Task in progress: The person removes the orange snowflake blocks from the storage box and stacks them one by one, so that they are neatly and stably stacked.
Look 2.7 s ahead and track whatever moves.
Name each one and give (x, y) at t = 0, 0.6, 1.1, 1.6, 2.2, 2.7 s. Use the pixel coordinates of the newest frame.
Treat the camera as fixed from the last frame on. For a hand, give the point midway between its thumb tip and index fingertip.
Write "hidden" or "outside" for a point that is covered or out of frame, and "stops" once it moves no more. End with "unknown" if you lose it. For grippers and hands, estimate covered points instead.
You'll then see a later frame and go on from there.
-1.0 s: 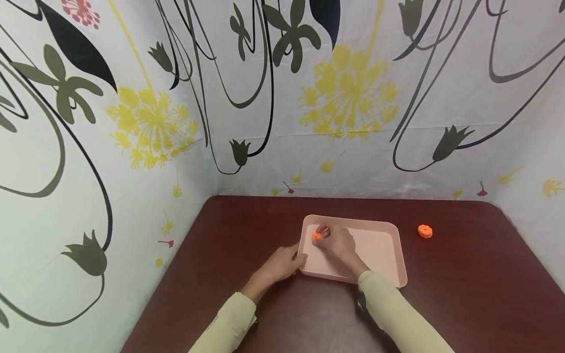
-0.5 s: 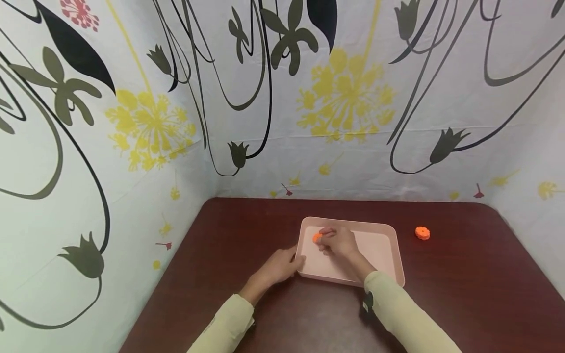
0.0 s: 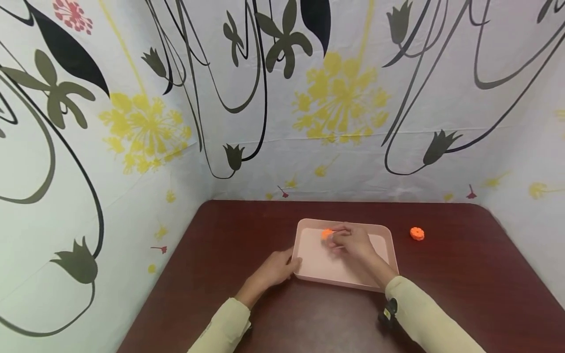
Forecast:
orange snowflake block: (327, 234) (357, 231) (389, 226) (412, 227) (416, 231) (416, 231)
right hand: (337, 233) (366, 231) (398, 226) (419, 227) stops

